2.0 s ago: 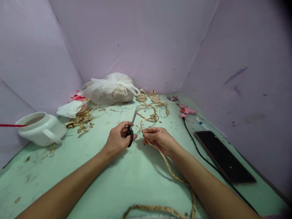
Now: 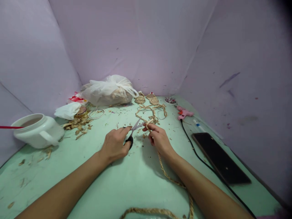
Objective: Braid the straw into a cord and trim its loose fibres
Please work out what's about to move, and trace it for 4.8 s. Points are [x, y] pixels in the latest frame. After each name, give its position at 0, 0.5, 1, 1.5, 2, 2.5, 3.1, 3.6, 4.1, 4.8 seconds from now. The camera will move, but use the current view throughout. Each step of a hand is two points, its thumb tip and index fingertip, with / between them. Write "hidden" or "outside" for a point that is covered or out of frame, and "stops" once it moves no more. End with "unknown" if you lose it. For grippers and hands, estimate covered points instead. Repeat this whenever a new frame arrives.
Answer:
black-handled scissors: [132, 131] [133, 130] [135, 131] [135, 132] [126, 124] [129, 128] [134, 131] [135, 133] [135, 134] [126, 127]
braided straw cord: [159, 155] [159, 157] [159, 154] [158, 154] [156, 152] [144, 161] [144, 158] [150, 149] [152, 150] [139, 136]
left hand: [127, 140]/[131, 129] [128, 140]/[133, 128] [128, 141]/[134, 126] [127, 141]/[134, 129] [126, 136]/[129, 126] [137, 138]/[131, 128] [136, 141]/[134, 132] [129, 143]/[135, 130] [125, 143]/[135, 133] [133, 133]/[130, 127]
right hand: [149, 132]/[143, 127] [148, 129]/[145, 125] [141, 135]/[138, 130] [142, 135]/[142, 137] [144, 133]/[140, 125] [133, 146]/[130, 129] [140, 134]/[138, 132] [142, 136]/[138, 131] [142, 135]/[140, 134] [139, 141]/[136, 142]

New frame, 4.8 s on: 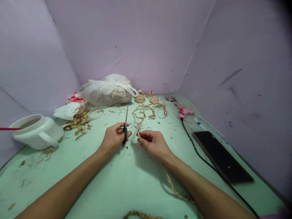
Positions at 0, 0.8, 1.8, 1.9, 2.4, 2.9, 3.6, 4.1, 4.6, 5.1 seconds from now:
black-handled scissors: [125, 127] [121, 122] [135, 133] [136, 132] [134, 132] [130, 128] [129, 128] [119, 126] [125, 125] [134, 133]
braided straw cord: [139, 135] [137, 152] [151, 148] [151, 148] [151, 148] [150, 144] [154, 143] [133, 139] [135, 135] [144, 130]
left hand: [133, 133]/[129, 126] [131, 130]/[126, 120] [131, 144]/[134, 131] [130, 143]/[133, 131] [126, 142]/[132, 130] [124, 138]/[130, 131] [128, 138]/[130, 128] [127, 131]/[122, 123] [130, 132]/[126, 124] [129, 144]/[132, 132]
right hand: [139, 141]/[136, 141] [133, 144]/[132, 148] [142, 133]/[140, 129] [141, 134]/[141, 132] [144, 134]/[140, 131] [144, 134]/[140, 127] [147, 128]/[142, 125] [137, 143]/[132, 142] [137, 138]/[137, 139] [145, 133]/[144, 134]

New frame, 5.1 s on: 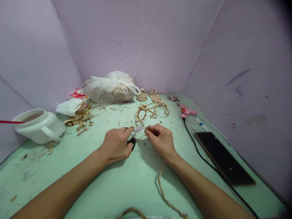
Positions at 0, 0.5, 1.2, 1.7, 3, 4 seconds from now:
braided straw cord: [146, 128] [146, 128] [146, 131] [145, 130] [136, 142] [145, 129]
left hand: [130, 141]/[133, 130] [129, 143]/[134, 131] [130, 143]/[135, 130] [127, 142]/[135, 131] [139, 136]/[135, 128] [130, 139]/[133, 125]
right hand: [147, 131]/[146, 132] [144, 132]/[146, 133] [142, 135]/[144, 135] [142, 134]/[146, 134] [135, 145]/[132, 146] [145, 131]/[141, 129]

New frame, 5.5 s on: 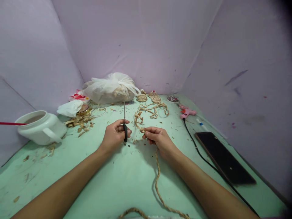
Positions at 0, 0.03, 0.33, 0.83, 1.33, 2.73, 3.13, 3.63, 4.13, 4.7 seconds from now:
black-handled scissors: [125, 126] [125, 126] [125, 124] [130, 126] [135, 128] [136, 129] [136, 130] [135, 131] [124, 123] [141, 127]
braided straw cord: [143, 130] [142, 130] [138, 139] [153, 137] [147, 127] [150, 140] [152, 142] [154, 143] [151, 142] [137, 140]
left hand: [132, 131]/[128, 123] [133, 131]/[129, 124] [132, 131]/[128, 122] [131, 137]/[132, 127] [130, 138]/[133, 125] [130, 139]/[134, 124] [128, 139]/[134, 126] [126, 138]/[134, 131] [130, 131]/[127, 122] [136, 131]/[136, 128]
right hand: [144, 133]/[143, 132] [144, 133]/[142, 132] [141, 142]/[139, 140] [147, 127]/[146, 125] [145, 130]/[143, 125] [145, 130]/[143, 129] [145, 131]/[144, 131] [146, 129]/[145, 128] [144, 130]/[141, 132] [136, 149]/[138, 152]

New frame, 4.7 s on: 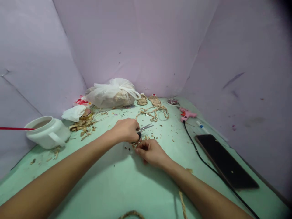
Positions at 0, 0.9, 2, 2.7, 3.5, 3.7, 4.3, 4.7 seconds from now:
black-handled scissors: [141, 130] [116, 94] [138, 133] [140, 137] stops
braided straw cord: [137, 144] [154, 122] [147, 132] stops
left hand: [136, 134]/[136, 131] [119, 101]/[118, 95] [133, 144]/[136, 135] [136, 147]/[139, 135] [135, 144]/[138, 132] [136, 145]/[138, 133] [135, 145]/[139, 139] [136, 146]/[138, 139]
right hand: [137, 152]/[138, 155] [158, 126]/[155, 127] [146, 135]/[147, 135] [145, 137]/[146, 137] [145, 136]/[146, 134] [145, 137]/[145, 136] stops

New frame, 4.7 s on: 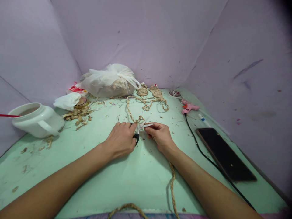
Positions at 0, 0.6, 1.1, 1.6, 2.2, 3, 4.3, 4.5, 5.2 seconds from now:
black-handled scissors: [139, 128] [139, 129] [136, 126] [138, 130] [137, 125] [138, 126] [136, 124] [129, 117] [136, 125]
left hand: [134, 137]/[136, 130] [134, 137]/[137, 132] [134, 136]/[132, 129] [134, 139]/[136, 129] [131, 134]/[134, 132] [131, 135]/[136, 131] [130, 132]/[134, 124] [127, 128]/[128, 118] [129, 133]/[134, 124]
right hand: [145, 128]/[145, 128] [144, 128]/[145, 129] [145, 127]/[146, 125] [145, 129]/[145, 130] [144, 128]/[146, 127] [144, 127]/[144, 125] [146, 127]/[143, 122] [148, 126]/[145, 121] [148, 125]/[146, 121]

